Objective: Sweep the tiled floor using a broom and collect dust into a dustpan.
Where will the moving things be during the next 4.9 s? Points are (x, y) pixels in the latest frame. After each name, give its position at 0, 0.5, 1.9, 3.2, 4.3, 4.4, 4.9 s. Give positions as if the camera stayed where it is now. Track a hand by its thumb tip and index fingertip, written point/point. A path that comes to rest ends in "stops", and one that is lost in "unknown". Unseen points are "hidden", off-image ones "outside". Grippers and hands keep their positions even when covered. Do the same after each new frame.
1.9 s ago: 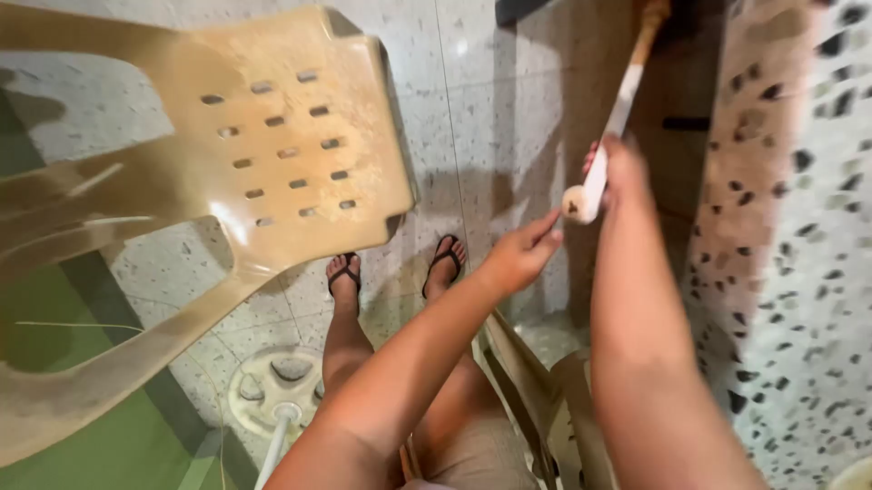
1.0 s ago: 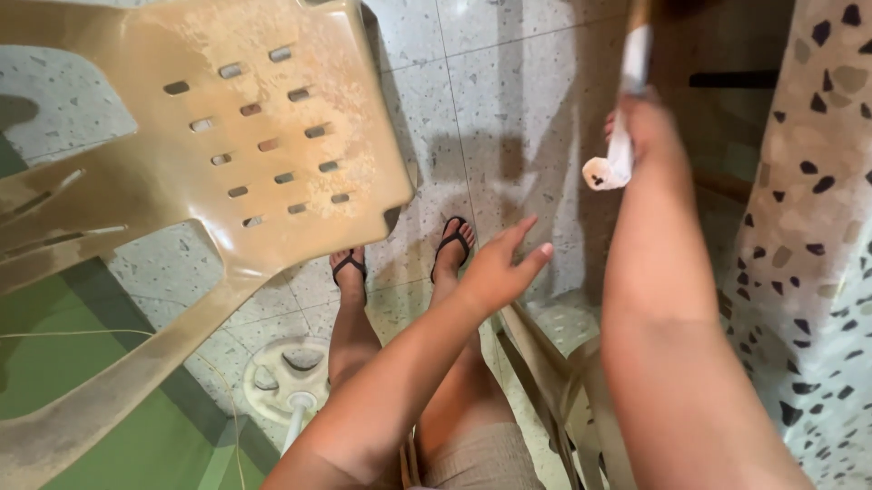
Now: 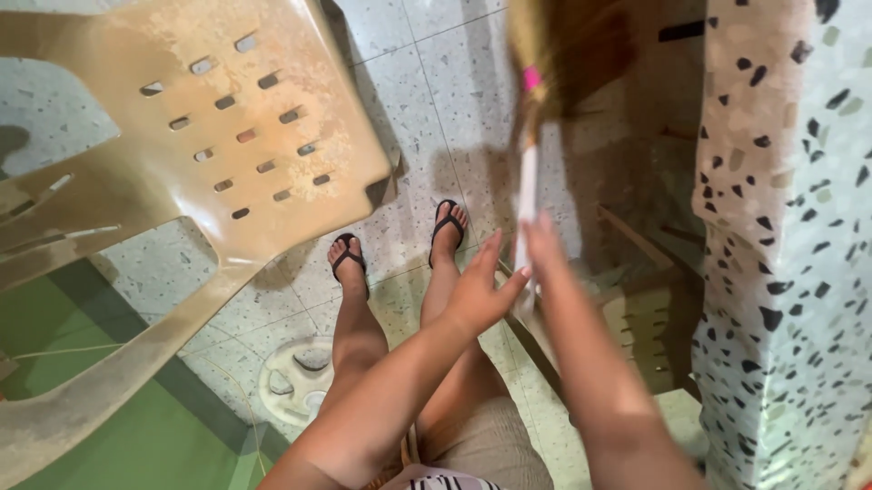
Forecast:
straw broom with white handle: (530, 143) (609, 166) (472, 145) (584, 140) (508, 211) (493, 249) (579, 271)
left hand: (526, 273)/(495, 231) (547, 320)/(533, 287) (494, 324)/(473, 291) (522, 308)/(497, 274) (476, 390)/(455, 354) (477, 397)/(455, 360) (492, 418)/(474, 379)
right hand: (526, 221)/(526, 216) (576, 231)/(582, 219) (504, 296)/(518, 254) (559, 204)/(569, 190) (508, 277)/(507, 270) (505, 319)/(503, 298) (581, 363)/(578, 333)

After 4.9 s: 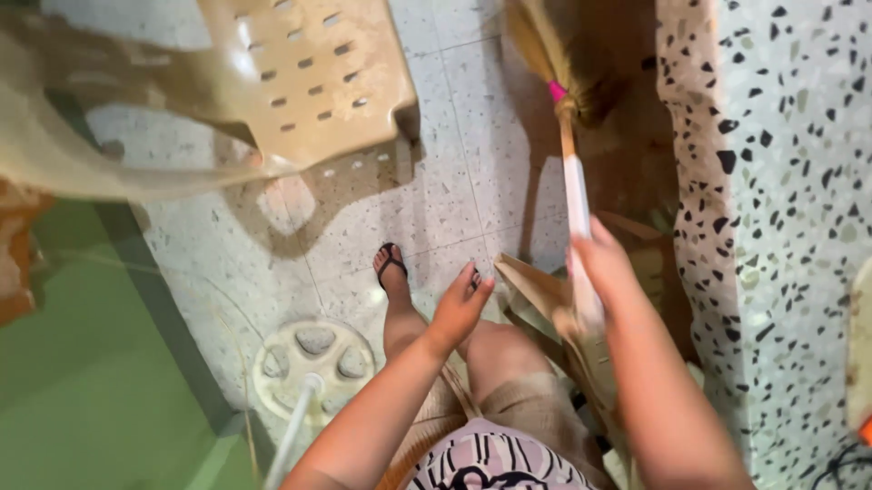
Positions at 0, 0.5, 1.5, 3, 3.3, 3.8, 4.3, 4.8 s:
straw broom with white handle: (570, 150) (472, 262) (485, 354) outside (477, 455) outside outside outside
left hand: (490, 283)/(475, 266) (487, 316)/(476, 302) (503, 408)/(504, 395) outside outside outside outside outside
right hand: (572, 237)/(570, 219) (479, 304)/(474, 296) (499, 388)/(493, 376) outside outside/(500, 479) outside outside outside

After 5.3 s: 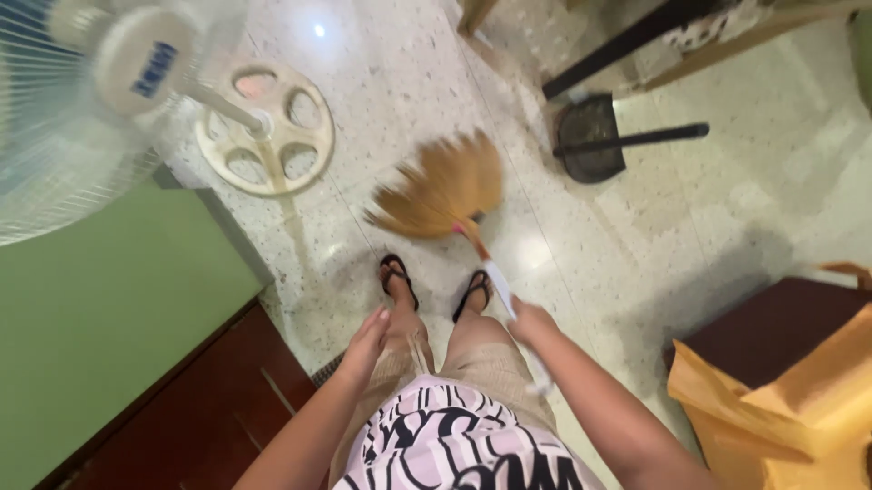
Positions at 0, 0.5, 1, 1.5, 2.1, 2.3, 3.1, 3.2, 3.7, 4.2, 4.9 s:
straw broom with white handle: (482, 255) (458, 161) outside outside outside outside outside outside outside outside outside
left hand: (380, 315)/(383, 307) (507, 243)/(495, 213) (466, 38)/(466, 29) outside outside outside outside outside outside outside outside
right hand: (511, 323)/(514, 292) (521, 246)/(511, 226) (480, 18)/(465, 33) outside outside outside outside outside outside outside outside

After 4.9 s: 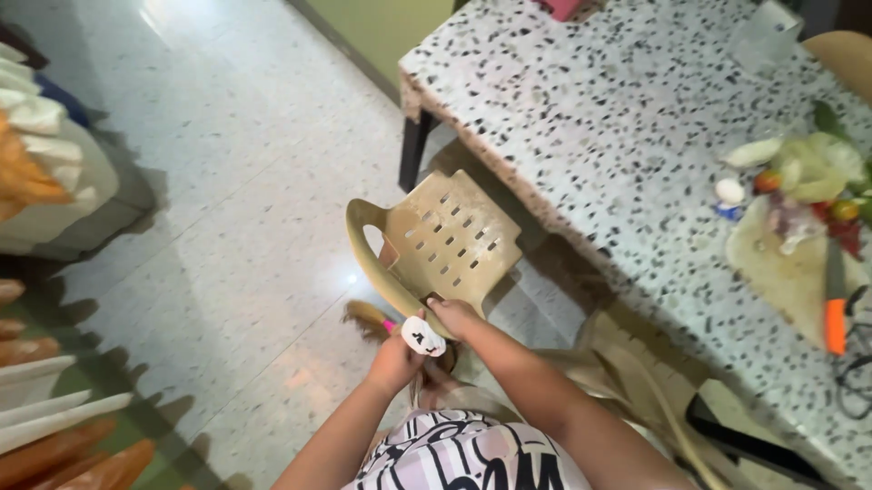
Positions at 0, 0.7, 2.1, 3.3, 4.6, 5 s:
straw broom with white handle: (405, 332) (429, 321) (443, 227) outside outside outside
beige plastic chair: (433, 252) (476, 240) (488, 186) (581, 296) hidden hidden
left hand: (424, 351)/(419, 309) (441, 319)/(453, 281) (445, 234)/(473, 198) outside outside outside
right hand: (429, 301)/(436, 315) (467, 298)/(473, 281) (490, 203)/(502, 201) outside outside outside

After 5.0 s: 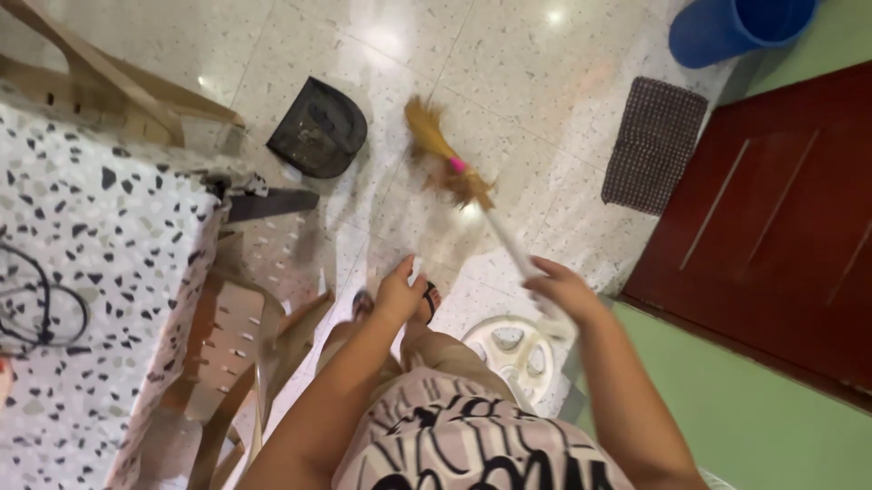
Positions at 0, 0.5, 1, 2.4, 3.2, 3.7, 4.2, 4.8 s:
straw broom with white handle: (489, 212) (502, 156) (414, 6) outside outside (526, 105) (430, 52) (525, 129)
black long-handled dustpan: (319, 131) (319, 131) (318, 131) (414, 149) (433, 167) (448, 188) (450, 190) (463, 212)
left hand: (424, 276)/(411, 254) (372, 164)/(342, 166) (337, 101)/(321, 105) (470, 137)/(453, 133) (502, 165)/(485, 171) (514, 181)/(497, 189) (532, 203)/(518, 213) (541, 212)/(529, 222)
right hand: (525, 284)/(529, 258) (495, 211)/(497, 217) (448, 81)/(448, 82) outside outside (634, 90)/(602, 79) (528, 58)/(500, 35) (643, 90)/(604, 80)

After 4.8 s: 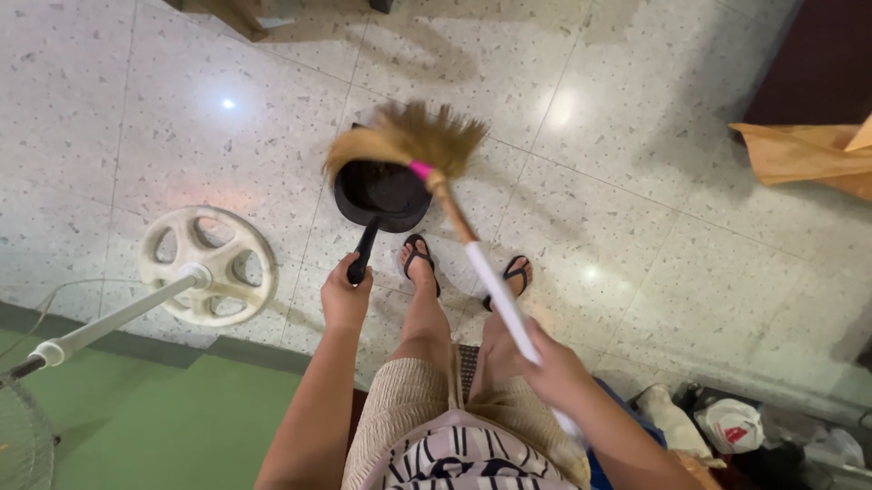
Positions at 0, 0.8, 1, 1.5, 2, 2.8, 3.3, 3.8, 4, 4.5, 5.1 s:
straw broom with white handle: (466, 234) (523, 231) (523, 261) (575, 147) (459, 310) (383, 271) (494, 307) (510, 264) (470, 320) (495, 265) (449, 354)
black long-handled dustpan: (381, 191) (462, 184) (453, 194) (419, 240) (390, 288) (330, 343) (334, 340) (396, 306) (403, 299) (394, 317) (384, 356)
left hand: (369, 269)/(354, 257) (417, 268)/(412, 249) (420, 269)/(414, 251) (407, 342)/(392, 329) (388, 365)/(375, 354) (345, 433)/(330, 426) (347, 428)/(332, 417) (389, 394)/(379, 379) (395, 386)/(386, 370) (396, 402)/(383, 391) (420, 412)/(411, 406)
right hand: (517, 358)/(527, 314) (520, 320)/(529, 302) (553, 387)/(562, 348) (587, 255)/(598, 223) (524, 407)/(529, 361) (448, 338)/(444, 299) (576, 443)/(589, 389) (523, 344)/(538, 321) (511, 411)/(510, 380) (556, 370)/(559, 333) (521, 413)/(513, 392)

